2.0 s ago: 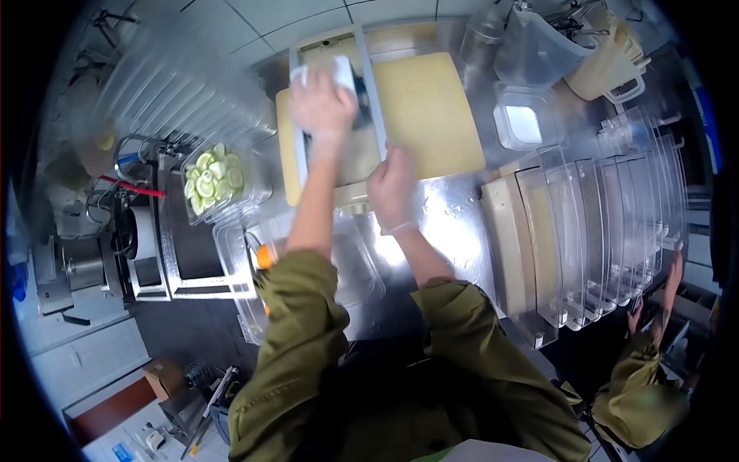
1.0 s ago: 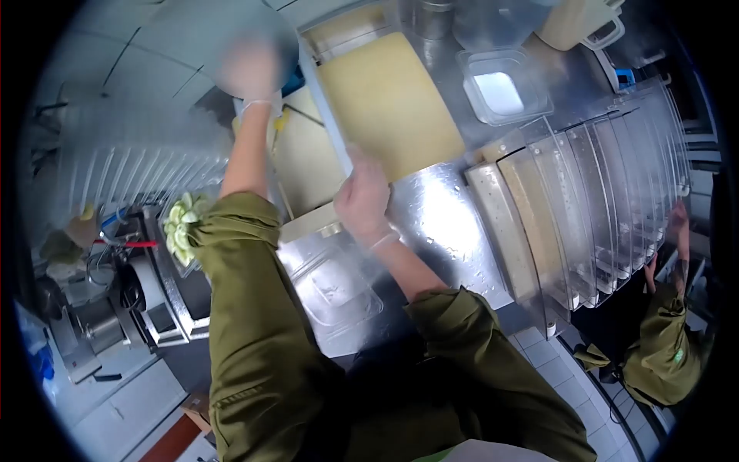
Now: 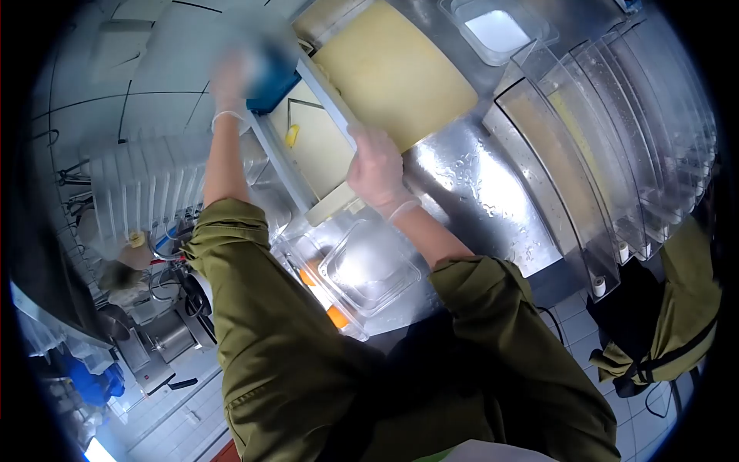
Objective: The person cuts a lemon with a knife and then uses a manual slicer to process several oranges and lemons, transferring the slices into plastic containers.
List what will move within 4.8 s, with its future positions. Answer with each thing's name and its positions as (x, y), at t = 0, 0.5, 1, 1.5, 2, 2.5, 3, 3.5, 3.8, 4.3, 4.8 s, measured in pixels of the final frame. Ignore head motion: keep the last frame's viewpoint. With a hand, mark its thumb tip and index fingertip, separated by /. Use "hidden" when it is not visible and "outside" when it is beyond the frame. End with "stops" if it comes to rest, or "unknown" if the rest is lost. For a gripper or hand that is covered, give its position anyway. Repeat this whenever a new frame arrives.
white slicer pusher block: (252, 64) (303, 149) (252, 67) (292, 133) (253, 65) (270, 89) (263, 72) (259, 79) (271, 114) (169, 188) (155, 226)
manual mandoline slicer: (300, 121) (305, 138) (298, 123) (306, 138) (299, 127) (301, 134) stops
yellow lemon end piece: (291, 135) (291, 135) (291, 135) (291, 135) (291, 135) (291, 135) (291, 135) (301, 174) (291, 173) (282, 101) (281, 118)
left hand: (241, 49)/(235, 47) (294, 134)/(281, 121) (240, 52)/(238, 52) (283, 117)/(272, 107) (245, 55)/(239, 54) (257, 79)/(251, 87) (242, 59)/(244, 67) (259, 73)/(242, 65) (279, 114)/(254, 95) (147, 190)/(142, 187) (147, 222)/(134, 219)
right hand: (361, 153)/(350, 127) (357, 152)/(353, 133) (358, 153)/(351, 128) (358, 148)/(353, 129) (363, 152)/(350, 127) (357, 151)/(341, 134) (320, 182)/(318, 168) (318, 161)/(315, 157) (308, 168)/(309, 166) (286, 111)/(284, 108) (278, 119)/(273, 115)

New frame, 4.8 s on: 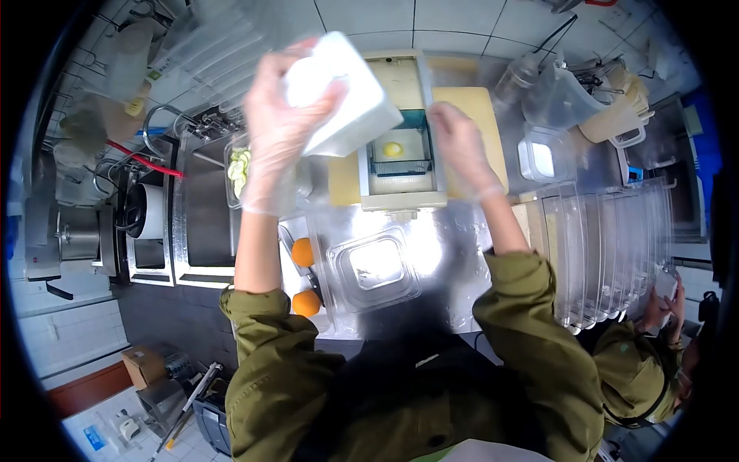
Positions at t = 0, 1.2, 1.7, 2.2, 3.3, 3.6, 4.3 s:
white slicer pusher block: (341, 95) (399, 63) (403, 62) (409, 131) (400, 64) (398, 61) (401, 79)
left hand: (348, 85)/(312, 65) (404, 60)/(402, 49) (408, 61)/(406, 49) (419, 138)/(406, 108) (408, 63)/(386, 50) (409, 59)/(387, 46) (412, 80)/(387, 62)
right hand: (436, 120)/(432, 114) (431, 171)/(438, 170) (433, 169)/(441, 168) (433, 174)/(439, 163) (434, 175)/(439, 165) (411, 160)/(412, 134) (403, 167)/(399, 156)

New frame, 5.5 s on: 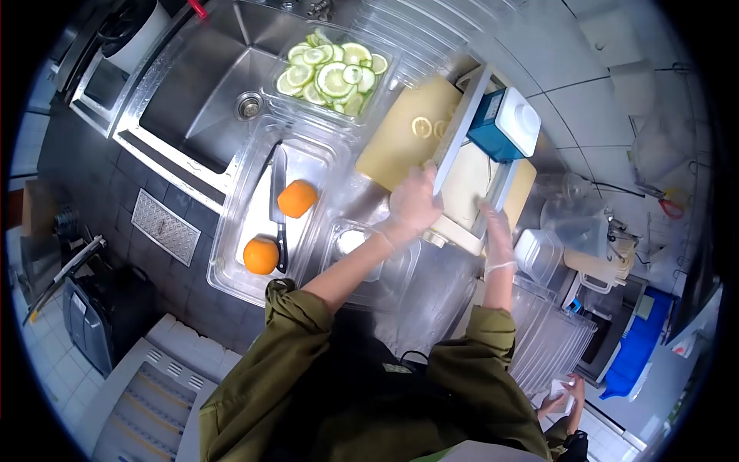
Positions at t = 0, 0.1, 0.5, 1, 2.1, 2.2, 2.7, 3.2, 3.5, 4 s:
manual mandoline slicer: (476, 167) (483, 170) (520, 199) (517, 198) (513, 209) stops
green lime slice: hidden hidden (474, 158) (474, 158) (474, 158) (474, 158) (479, 159) (492, 169) (501, 169) (403, 219)
square clear plastic container: (369, 263) (369, 263) (369, 263) (369, 263) (407, 258) (408, 258) (406, 258) (406, 258) (402, 256) (401, 255)
left hand: (435, 198)/(428, 164) (441, 207)/(434, 173) (485, 233)/(481, 201) (490, 110)/(483, 103) (478, 153)/(483, 143) (480, 157)/(489, 149) (479, 159)/(481, 155) (500, 170)/(492, 166) (517, 178)/(515, 178) (413, 210)/(413, 213)
right hand: (488, 202)/(497, 195) (488, 207)/(494, 205) (517, 236)/(523, 235) (522, 238)/(528, 240) (431, 277)/(440, 259) (433, 275)/(441, 257) (431, 274)/(436, 267) (430, 275)/(440, 262) (426, 273)/(440, 257) (426, 269)/(434, 257)

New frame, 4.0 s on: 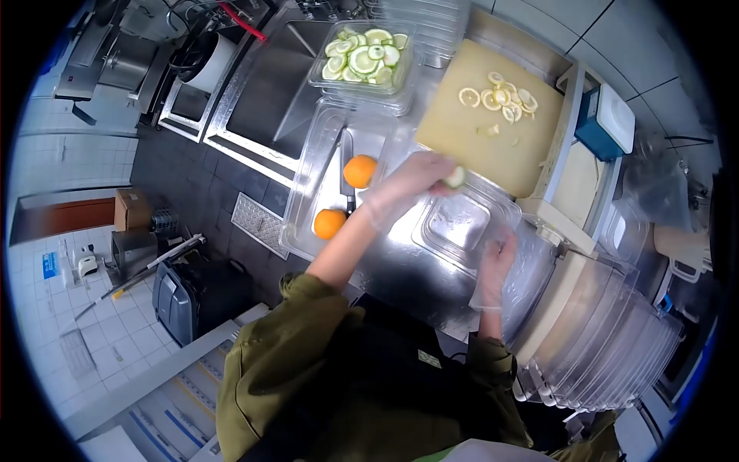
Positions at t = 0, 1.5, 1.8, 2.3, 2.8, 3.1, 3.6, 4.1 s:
handful of lemon slices: (502, 99) (527, 110) (527, 94) (494, 209) (493, 222) stops
pair of lemon slices: (478, 98) (478, 98) (478, 98) (478, 98) (478, 98) (493, 103) (485, 196) (489, 213)
square clear plastic container: (464, 222) (469, 217) (470, 211) (470, 212) (480, 213) (486, 212) (472, 213) (473, 213)
left hand: (456, 162)/(461, 169) (523, 122)/(532, 110) (526, 105)/(527, 95) (491, 217)/(494, 198) (504, 121)/(498, 121) (500, 115)/(490, 92) (512, 204)/(512, 188) (534, 111)/(540, 100)
right hand: (492, 238)/(502, 226) (501, 236)/(510, 220) (501, 234)/(513, 216) (502, 232)/(513, 215) (512, 227)/(522, 208) (513, 227)/(526, 210) (503, 232)/(513, 216) (498, 235)/(509, 217)

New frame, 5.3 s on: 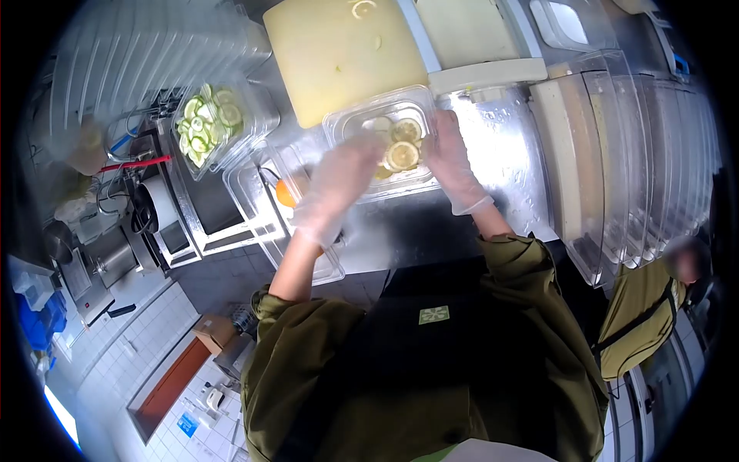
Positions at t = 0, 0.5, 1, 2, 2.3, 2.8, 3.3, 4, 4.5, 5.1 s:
handful of lemon slices: (398, 152) (398, 152) (398, 152) (385, 175) (397, 177) (434, 197) (425, 202) (409, 214) (437, 213) (440, 210)
square clear plastic container: (385, 141) (385, 142) (383, 142) (396, 160) (411, 160) (449, 176) (446, 179) (430, 194) (454, 196) (456, 194)
long clear tray with oranges and knife: (281, 214) (281, 214) (281, 214) (282, 232) (300, 242) (307, 259) (307, 259) (307, 259) (356, 213) (361, 222)
clear container of lime slices: (210, 125) (210, 125) (210, 125) (210, 125) (210, 125) (209, 122) (173, 212) (267, 182) (263, 188) (263, 188)
left hand: (380, 156)/(384, 142) (383, 144)/(393, 132) (385, 148)/(389, 136) (276, 236)/(271, 232) (302, 237)/(300, 236) (194, 149)/(198, 153) (173, 244)/(174, 249) (258, 207)/(254, 213) (348, 239)/(338, 223) (321, 216)/(314, 213)
right hand: (433, 138)/(428, 119) (431, 138)/(426, 119) (431, 136)/(427, 116) (429, 160)/(428, 138) (447, 167)/(445, 148) (491, 195)/(487, 173) (490, 204)/(481, 180) (471, 220)/(464, 189) (501, 227)/(491, 198) (499, 223)/(490, 197)

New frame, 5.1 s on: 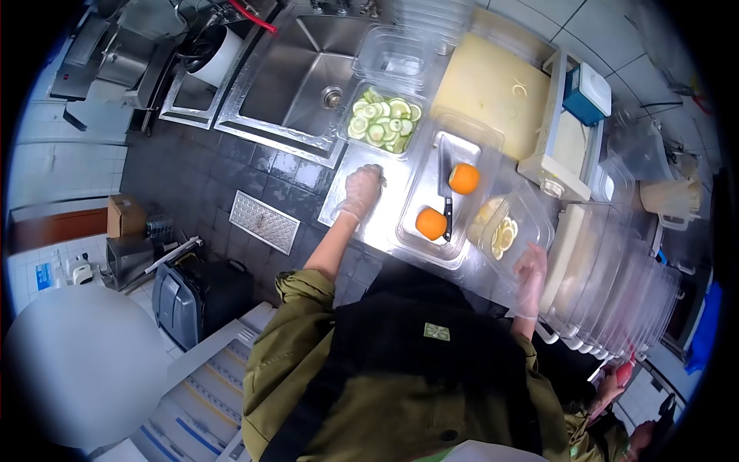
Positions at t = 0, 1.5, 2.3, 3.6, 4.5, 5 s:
handful of lemon slices: (498, 230) (371, 188) hidden hidden hidden hidden
square clear plastic container: (510, 228) (366, 187) hidden hidden (316, 118) (316, 118)
metal faucet handle: hidden outside outside outside outside (351, 1)
left hand: (382, 179)/(376, 174) (138, 23)/(146, 16) unknown
right hand: (529, 259)/(528, 242) (397, 211)/(412, 206) unknown

